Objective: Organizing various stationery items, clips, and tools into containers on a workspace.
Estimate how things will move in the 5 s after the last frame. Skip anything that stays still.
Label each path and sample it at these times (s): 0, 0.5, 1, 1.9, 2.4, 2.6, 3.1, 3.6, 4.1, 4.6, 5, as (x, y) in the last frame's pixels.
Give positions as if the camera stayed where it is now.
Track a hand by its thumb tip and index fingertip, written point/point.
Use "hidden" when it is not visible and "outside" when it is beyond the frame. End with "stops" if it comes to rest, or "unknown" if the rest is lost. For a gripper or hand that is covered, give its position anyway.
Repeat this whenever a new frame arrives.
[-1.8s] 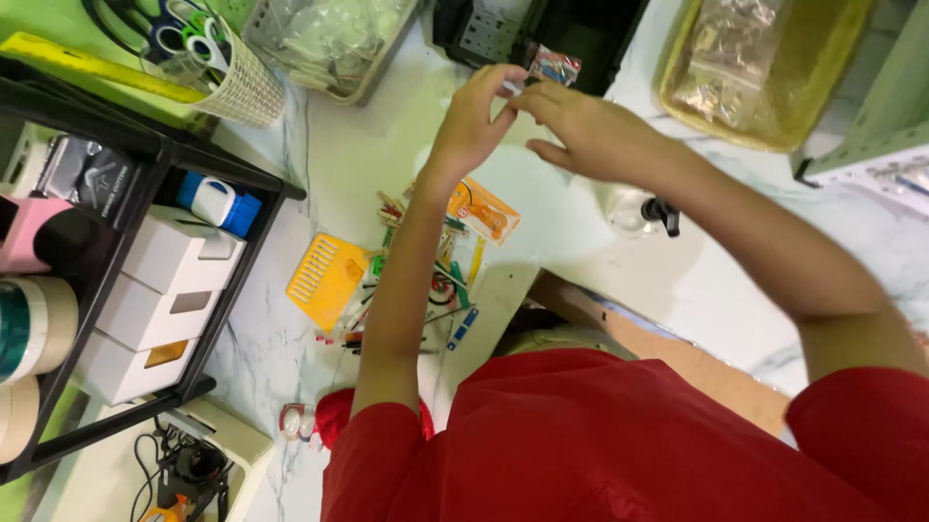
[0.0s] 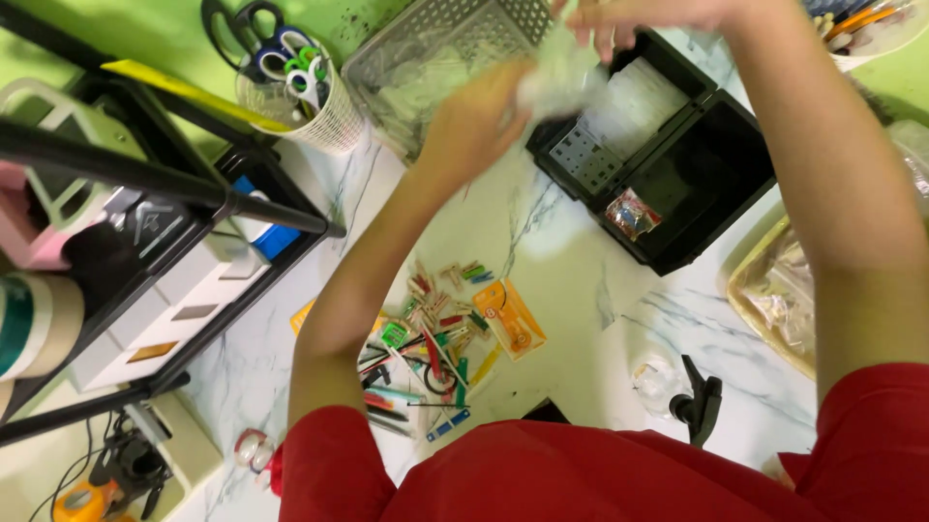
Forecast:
large clear zip bag with red seal: (559, 80) (553, 290) (553, 290) (553, 290) (553, 290) (553, 290) (553, 290) (553, 290) (553, 290) (531, 199) (525, 191)
gray perforated basket: (436, 65) (436, 65) (465, 83) (540, 85) (561, 82) (561, 90) (716, 129) (744, 166) (719, 154) stops
black hinged plastic case: (656, 148) (656, 148) (666, 143) (536, 108) (459, 141) (482, 118) stops
small clear zip bags: (428, 80) (428, 80) (466, 77) (525, 83) (540, 81) (549, 90) (694, 127) (730, 154) (692, 151) stops
left hand: (527, 113)/(530, 66) (476, 197)/(480, 199) (470, 128)/(484, 112) (519, 120)/(545, 100) (516, 136)/(540, 119) (521, 140)/(545, 120) (597, 156)/(614, 155) (612, 153)/(625, 161) (556, 321)/(557, 267) (555, 256)/(553, 250) (568, 257)/(556, 256)
right hand: (590, 23)/(569, 27) (509, 164)/(505, 154) (601, 180)/(626, 142) (515, 128)/(511, 115) (527, 103)/(525, 88) (609, 108)/(607, 96) (642, 179)/(638, 149) (671, 189)/(667, 158) (609, 237)/(614, 210) (612, 227)/(618, 205) (578, 245)/(579, 246)

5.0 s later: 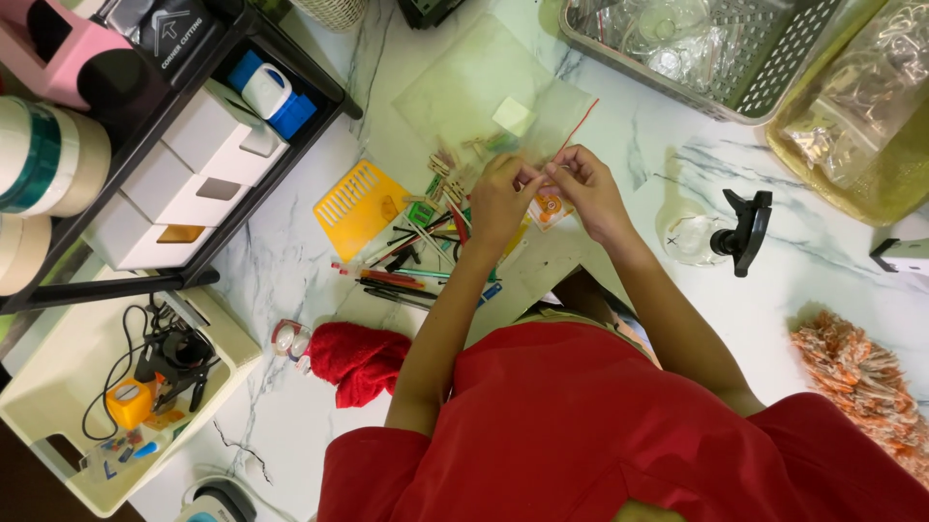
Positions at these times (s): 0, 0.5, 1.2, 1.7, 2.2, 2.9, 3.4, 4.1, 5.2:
large clear zip bag with red seal: (493, 104) (477, 121) (475, 118) (481, 113) (500, 106) (513, 70) (483, 48) (481, 54) (504, 65)
small clear zip bags: (668, 39) (668, 39) (668, 39) (668, 39) (668, 39) (668, 39) (668, 39) (617, 14) (635, 21)
left hand: (541, 179)/(529, 178) (545, 180)/(535, 163) (534, 171)/(530, 163) (535, 171)/(528, 166) (545, 162)/(537, 159) (512, 101)/(523, 90) (516, 99)/(517, 60) (525, 110)/(528, 54) (546, 111)/(547, 39)
right hand: (552, 166)/(553, 167) (549, 160)/(544, 161) (539, 173)/(545, 161) (545, 165)/(550, 166) (560, 154)/(561, 165) (591, 96)/(608, 90) outside (664, 14)/(680, 20) (631, 32)/outside

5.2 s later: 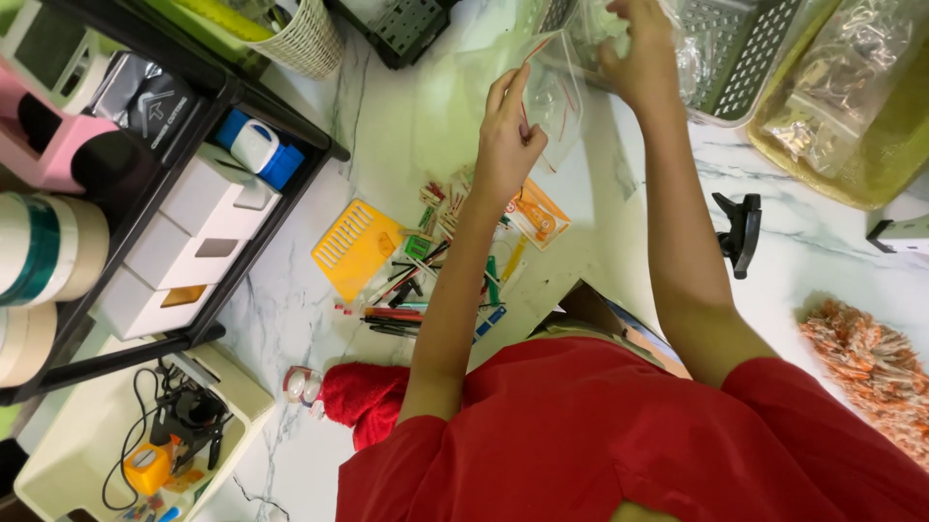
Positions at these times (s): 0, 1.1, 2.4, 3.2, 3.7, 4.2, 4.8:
small clear zip bags: (607, 36) (577, 96) (629, 59) (565, 105) (567, 111) (563, 113) (554, 109)
right hand: (606, 42)/(612, 8) (561, 120)/(564, 99) (653, 56)/(649, 42) (572, 63)/(563, 58) (583, 37)/outside unknown

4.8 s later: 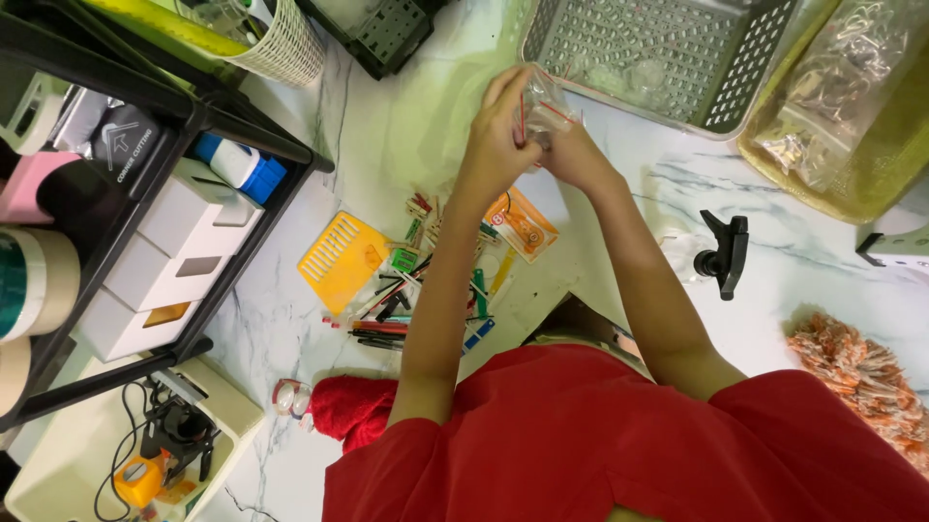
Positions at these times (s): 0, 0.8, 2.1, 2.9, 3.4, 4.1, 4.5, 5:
large clear zip bag with red seal: (467, 104) (468, 102) (466, 100) (463, 120) (491, 110) (507, 147) (509, 148) (519, 163)
small clear zip bags: (544, 109) (551, 120) (528, 113) (478, 134) hidden hidden hidden hidden
left hand: (525, 140)/(528, 66) (528, 141)/(529, 67) (528, 140)/(530, 70) (524, 181)/(519, 164) (445, 133)/(439, 128) (406, 124)/(398, 109) (421, 147)/(416, 139) (441, 159)/(426, 136)
right hand: (523, 145)/(523, 103) (628, 46)/(624, 29) (530, 131)/(527, 108) (565, 117)/(534, 109) (556, 96)/(554, 90) (591, 102)/(599, 78) (596, 91)/(600, 73) (460, 155)/(471, 154)

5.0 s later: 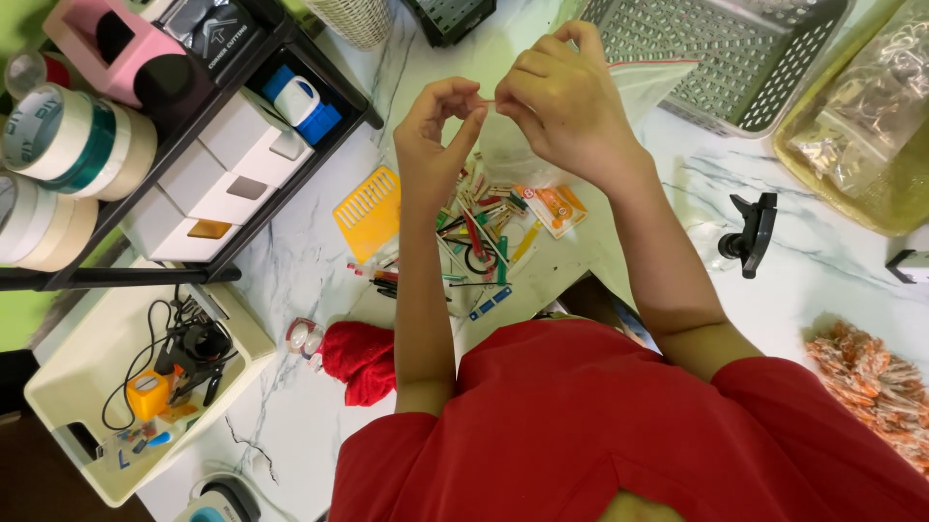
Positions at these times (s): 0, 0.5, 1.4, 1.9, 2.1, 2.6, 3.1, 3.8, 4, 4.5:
large clear zip bag with red seal: (559, 123) (543, 134) (559, 145) (564, 142) (571, 146) (572, 140) (557, 139) (568, 153) (565, 181) (563, 165)
left hand: (484, 110)/(475, 85) (505, 114)/(500, 81) (535, 114)/(531, 109) (559, 109)/(555, 102) (580, 119)/(576, 102) (563, 112)/(546, 108) (531, 113)/(510, 91) (521, 159)/(531, 143) (508, 197)/(514, 182) (520, 169)/(534, 170)
right hand: (504, 106)/(514, 105) (542, 107)/(553, 105) (589, 112)/(598, 108) (610, 108)/(619, 103) (613, 106)/(622, 104) (633, 105)/(654, 98) (599, 126)/(593, 116) (606, 184)/(608, 112) (596, 206)/(588, 176) (608, 181)/(598, 175)

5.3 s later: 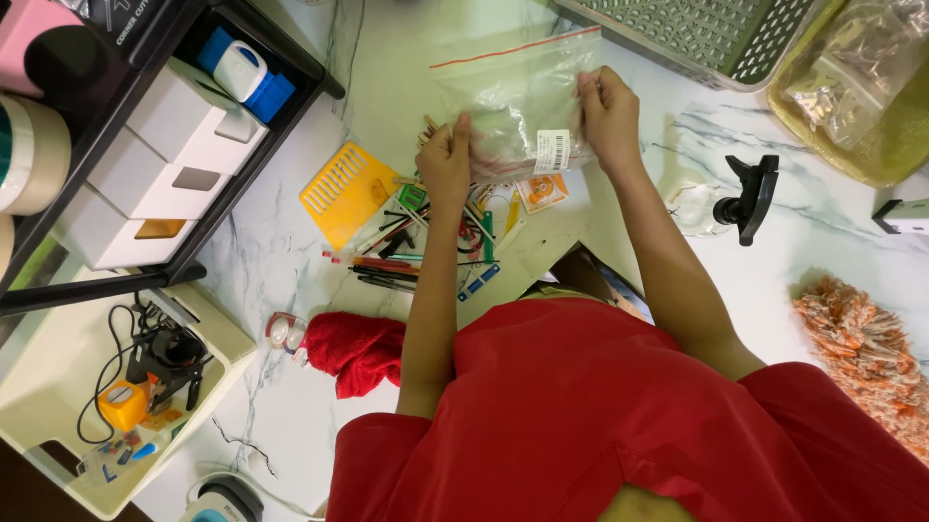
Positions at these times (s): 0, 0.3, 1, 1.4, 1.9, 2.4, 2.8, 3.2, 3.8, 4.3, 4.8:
large clear zip bag with red seal: (523, 109) (516, 118) (534, 139) (539, 143) (525, 95) (542, 80) (700, 89) outside outside outside outside
left hand: (464, 115)/(474, 137) (460, 117)/(469, 138) (547, 196)/(549, 109) (543, 192)/(535, 112) (495, 116)/(468, 87) (489, 35)/(470, 48) (642, 4)/outside (902, 44)/outside outside (879, 143)/outside (775, 120)/(867, 104)
right hand: (583, 72)/(579, 95) (578, 78)/(583, 92) (579, 97)/(578, 63) (562, 192)/(541, 108) (553, 119)/(571, 72) (590, 80)/(609, 38) (725, 146)/(807, 71) outside outside outside (836, 180)/(869, 153)

